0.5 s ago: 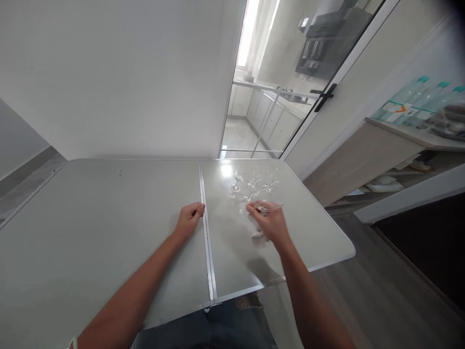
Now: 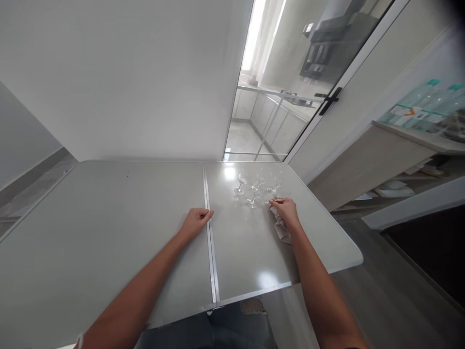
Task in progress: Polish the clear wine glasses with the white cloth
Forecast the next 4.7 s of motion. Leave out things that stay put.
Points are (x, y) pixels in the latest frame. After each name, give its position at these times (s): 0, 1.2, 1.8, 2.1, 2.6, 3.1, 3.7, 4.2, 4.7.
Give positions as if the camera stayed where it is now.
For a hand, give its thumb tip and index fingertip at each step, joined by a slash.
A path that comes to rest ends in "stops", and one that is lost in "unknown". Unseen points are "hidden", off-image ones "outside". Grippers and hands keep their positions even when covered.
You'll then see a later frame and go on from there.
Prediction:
white cloth: (280, 227) (245, 213) (245, 212) (245, 212) (246, 212) (246, 212) (290, 238) (281, 228) (220, 222)
clear wine glass: (273, 197) (275, 196) (275, 196) (275, 196) (275, 196) (275, 196) (275, 198) (272, 196) (206, 191)
clear wine glass: (254, 197) (254, 197) (254, 197) (254, 197) (254, 197) (254, 197) (257, 196) (256, 195) (146, 185)
left hand: (213, 211)/(200, 218) (214, 210)/(210, 223) (214, 210)/(210, 223) (214, 211)/(211, 223) (214, 210)/(209, 223) (208, 204)/(209, 207) (251, 208)/(243, 200) (261, 203)/(260, 202) (158, 195)/(159, 193)
right hand: (271, 200)/(271, 205) (212, 216)/(214, 216) (213, 215)/(214, 216) (214, 214)/(214, 216) (213, 213)/(214, 216) (213, 212)/(216, 217) (274, 204)/(279, 201) (272, 203)/(272, 206) (206, 196)/(207, 197)

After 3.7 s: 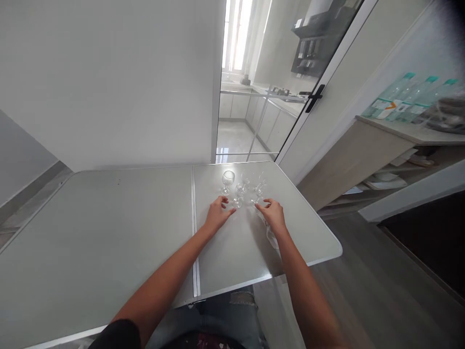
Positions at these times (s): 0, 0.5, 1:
white cloth: (272, 236) (265, 226) (204, 224)
clear wine glass: (257, 198) (256, 196) (190, 195)
clear wine glass: (238, 198) (239, 196) (134, 193)
left hand: (234, 209)/(227, 201) (244, 204)/(244, 203) (146, 201)/(147, 199)
right hand: (257, 204)/(262, 201) (256, 203)/(257, 206) (190, 200)/(193, 201)

